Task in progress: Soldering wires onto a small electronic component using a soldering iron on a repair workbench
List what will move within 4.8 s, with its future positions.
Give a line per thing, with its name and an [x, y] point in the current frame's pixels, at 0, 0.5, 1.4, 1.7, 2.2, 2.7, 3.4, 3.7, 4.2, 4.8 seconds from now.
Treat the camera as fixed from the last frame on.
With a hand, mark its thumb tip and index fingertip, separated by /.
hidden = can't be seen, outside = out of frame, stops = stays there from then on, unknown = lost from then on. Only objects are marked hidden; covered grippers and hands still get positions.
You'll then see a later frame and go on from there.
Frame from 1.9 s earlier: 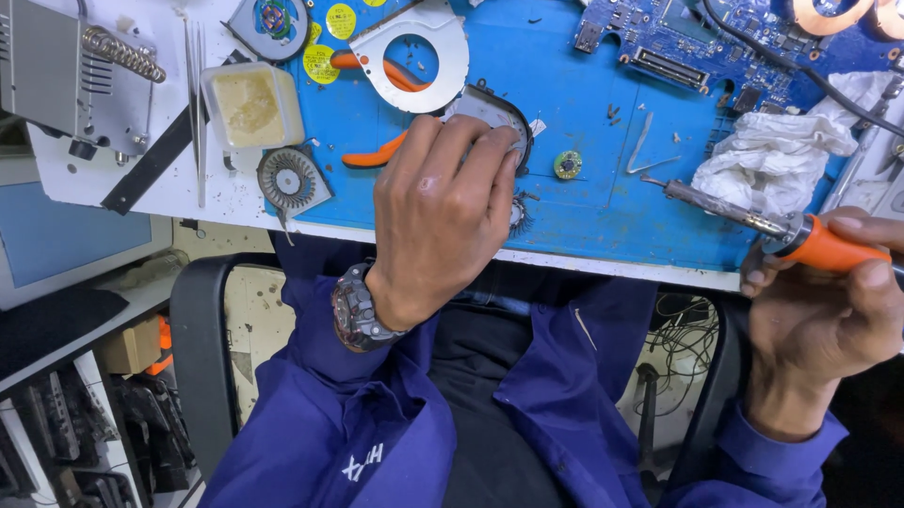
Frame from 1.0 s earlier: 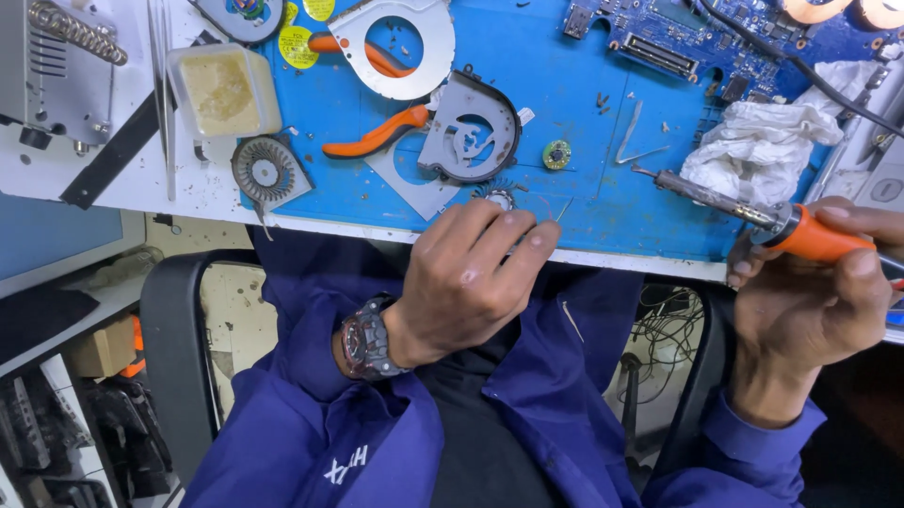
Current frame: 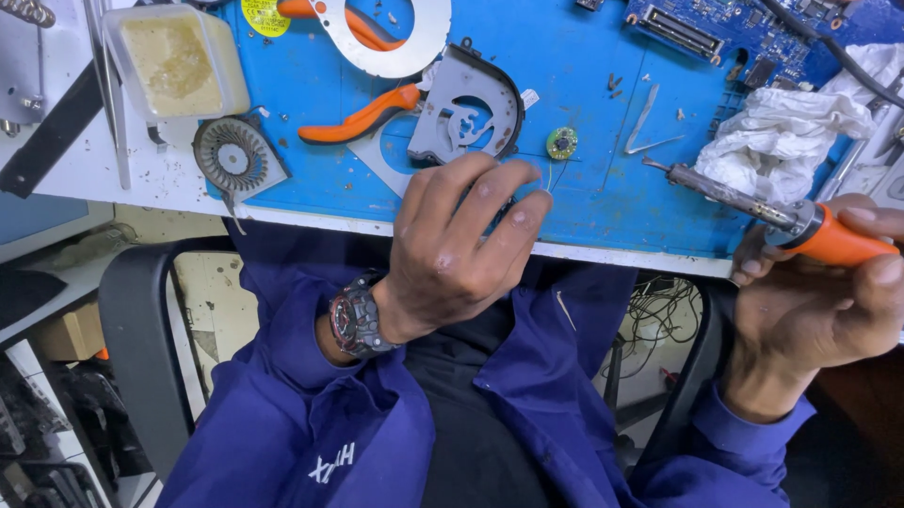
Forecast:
orange-handled soldering iron: [802, 226] [807, 227] [840, 179] [824, 171] [789, 171] [777, 170] [752, 164] stops
small round green circuit board: [562, 143] [562, 143] [566, 133] [567, 130] [567, 124] stops
short thin wire: [549, 176] [555, 169] [553, 152] hidden hidden hidden hidden hidden hidden hidden
left hand: [524, 183]/[536, 203] [552, 169]/[548, 179] [555, 162]/[554, 151] [557, 156]/[549, 163] [558, 155]/[550, 157] [555, 158]/[558, 140] [549, 156]/[558, 133] [550, 157]/[555, 134] [545, 156]/[555, 124] [544, 154]/[555, 126]
right hand: [883, 260]/[847, 220] [884, 258]/[850, 222] outside outside/[888, 147] outside/[854, 151] [889, 166]/[839, 150] [854, 154]/[808, 148] [854, 151]/[805, 145] [850, 162]/[812, 148] [846, 166]/[811, 151]

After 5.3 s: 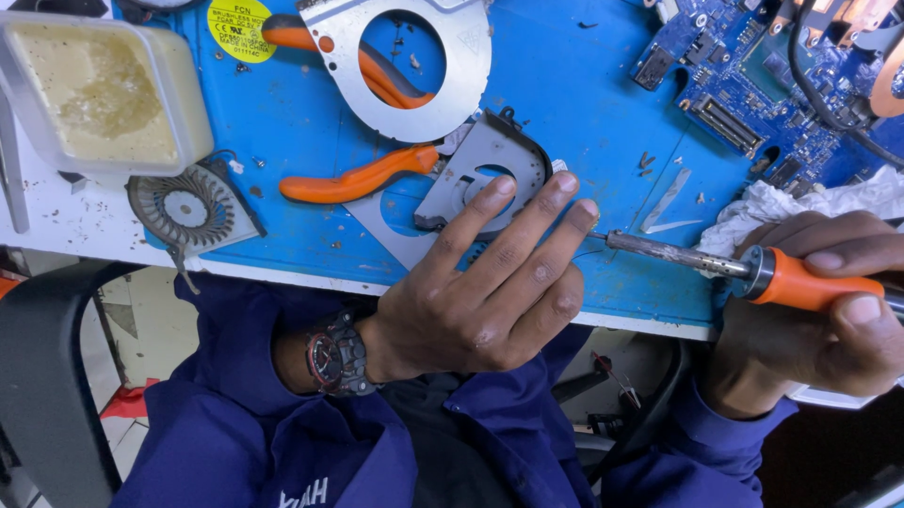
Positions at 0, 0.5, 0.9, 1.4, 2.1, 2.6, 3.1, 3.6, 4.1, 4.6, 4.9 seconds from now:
orange-handled soldering iron: [756, 274] [755, 284] [756, 287] [798, 285] [815, 326] [779, 338] [776, 335] [765, 338] [820, 328] [885, 393] outside
small round green circuit board: [590, 216] [591, 217] [591, 217] [588, 218] [580, 221] [585, 218] [585, 218] [586, 218] [584, 221] [583, 226] [578, 229]
left hand: [582, 275]/[592, 222] [583, 276]/[590, 225] [583, 274]/[584, 231] [575, 274]/[582, 233] [571, 281]/[576, 241] [584, 283]/[572, 249] [580, 285]/[574, 247] [578, 284]/[579, 232] [578, 285]/[571, 248] [576, 287]/[575, 237] [570, 292]/[576, 232]
right hand: [849, 309]/[815, 269] [843, 327]/[821, 286] [843, 332]/[821, 293] outside/[854, 243] [878, 367]/[872, 336] [829, 371]/[830, 346] [821, 371]/[828, 348] [813, 368]/[814, 335] [852, 376]/[875, 334] outside outside

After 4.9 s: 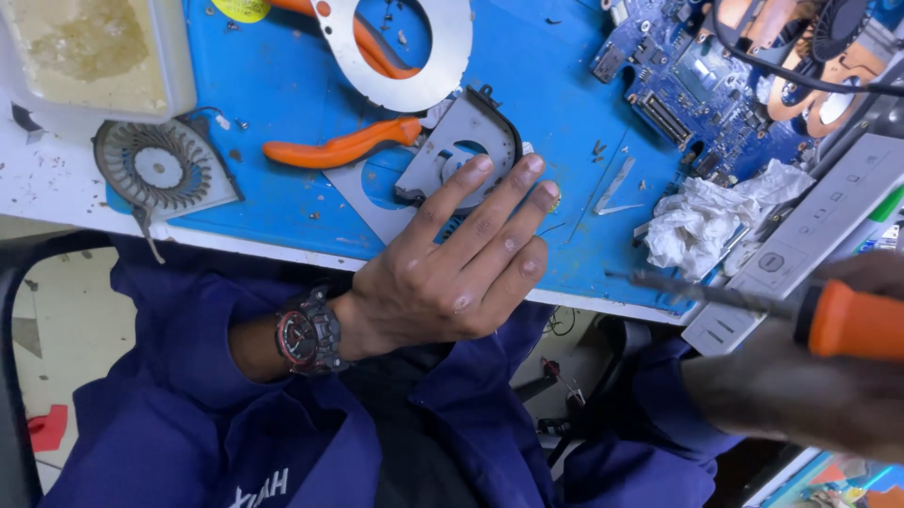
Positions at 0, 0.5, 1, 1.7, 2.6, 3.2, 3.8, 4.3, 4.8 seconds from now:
orange-handled soldering iron: [805, 313] [726, 242] [718, 240] [711, 233] [711, 241] [711, 242] [716, 241] [712, 242] [736, 250]
right hand: outside/[816, 284] [860, 290]/[809, 235] [848, 277]/[787, 245] [837, 265]/[801, 226] [838, 275]/[767, 243] [840, 282]/[793, 237] [853, 284]/[808, 227] [845, 287]/[800, 230] [867, 289]/[814, 244]

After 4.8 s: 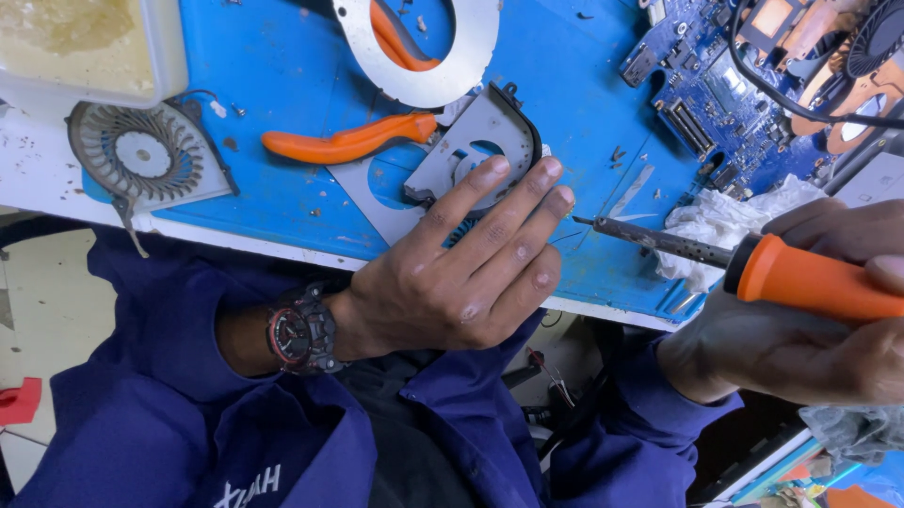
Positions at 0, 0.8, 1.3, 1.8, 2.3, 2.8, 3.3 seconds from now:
orange-handled soldering iron: [760, 270] [763, 270] [813, 290] [858, 298] [807, 277] [801, 276] [786, 270]
small round green circuit board: hidden [569, 206] [570, 213] [570, 213] [578, 219] [578, 215] [589, 213]
short thin wire: hidden hidden [586, 256] [603, 272] [606, 260] [589, 252] [591, 249]
left hand: [564, 262]/[562, 216] [573, 264]/[553, 259] [591, 282]/[584, 272] [592, 293]/[587, 281] [583, 270]/[598, 271] [579, 273]/[580, 269] [590, 261]/[581, 265]
right hand: [903, 323]/[844, 268] outside/[841, 272] outside/[899, 271] outside outside/[866, 260] outside/[863, 263] outside/[844, 265]

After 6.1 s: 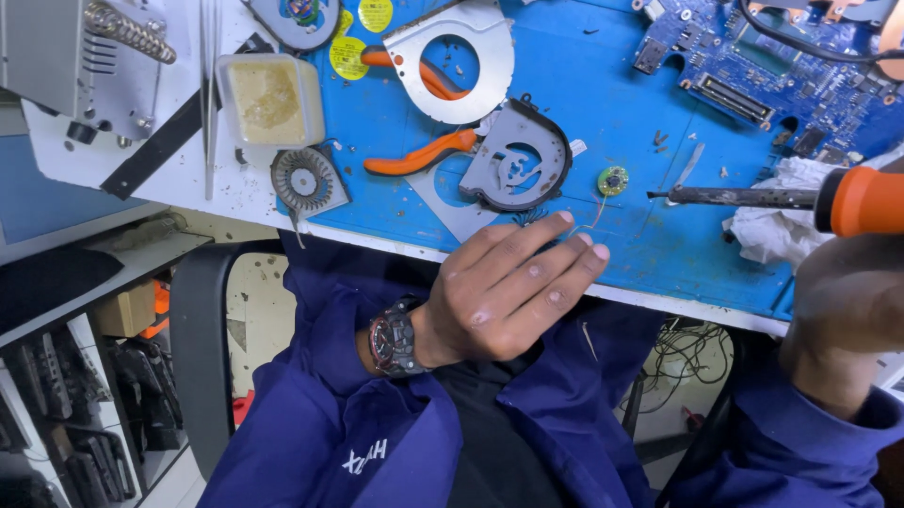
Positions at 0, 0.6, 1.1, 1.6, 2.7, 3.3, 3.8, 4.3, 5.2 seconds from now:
orange-handled soldering iron: hidden hidden [823, 217] [829, 217] [828, 220] [825, 217] [822, 219] [800, 205] [791, 202]
left hand: [596, 264]/[603, 256] [600, 241]/[600, 243] [579, 227]/[587, 229] [596, 223]/[605, 205] [590, 218]/[596, 220] [597, 222]/[616, 181] [592, 211]/[607, 184] [586, 209]/[603, 181] [588, 209]/[604, 177]

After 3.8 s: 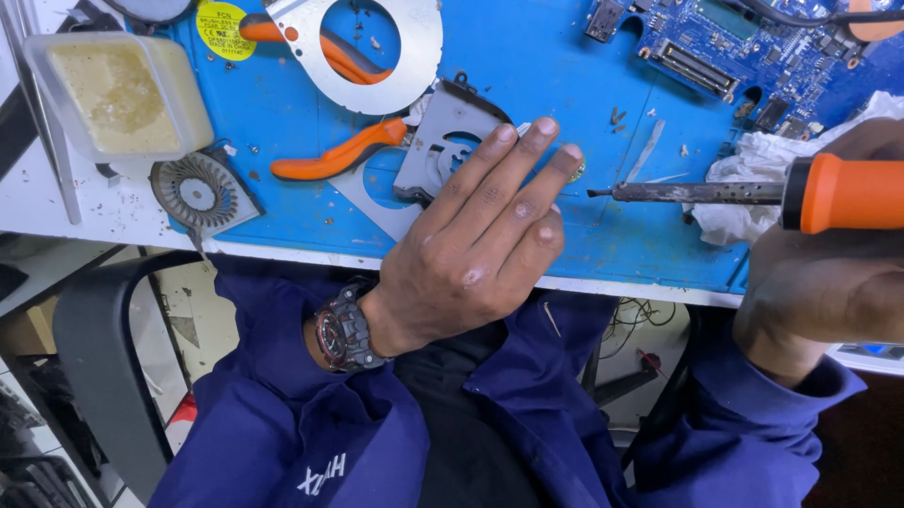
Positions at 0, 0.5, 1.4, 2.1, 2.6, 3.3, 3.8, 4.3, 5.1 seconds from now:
orange-handled soldering iron: [790, 195] [769, 182] [760, 179] [758, 178] [757, 176] [755, 178] [752, 181] [763, 183] hidden
right hand: outside/[852, 214] outside/[839, 188] outside/[843, 185] [903, 191]/[846, 175] outside/[844, 173] [902, 191]/[839, 174] [898, 195]/[834, 186] outside/[837, 197] unknown

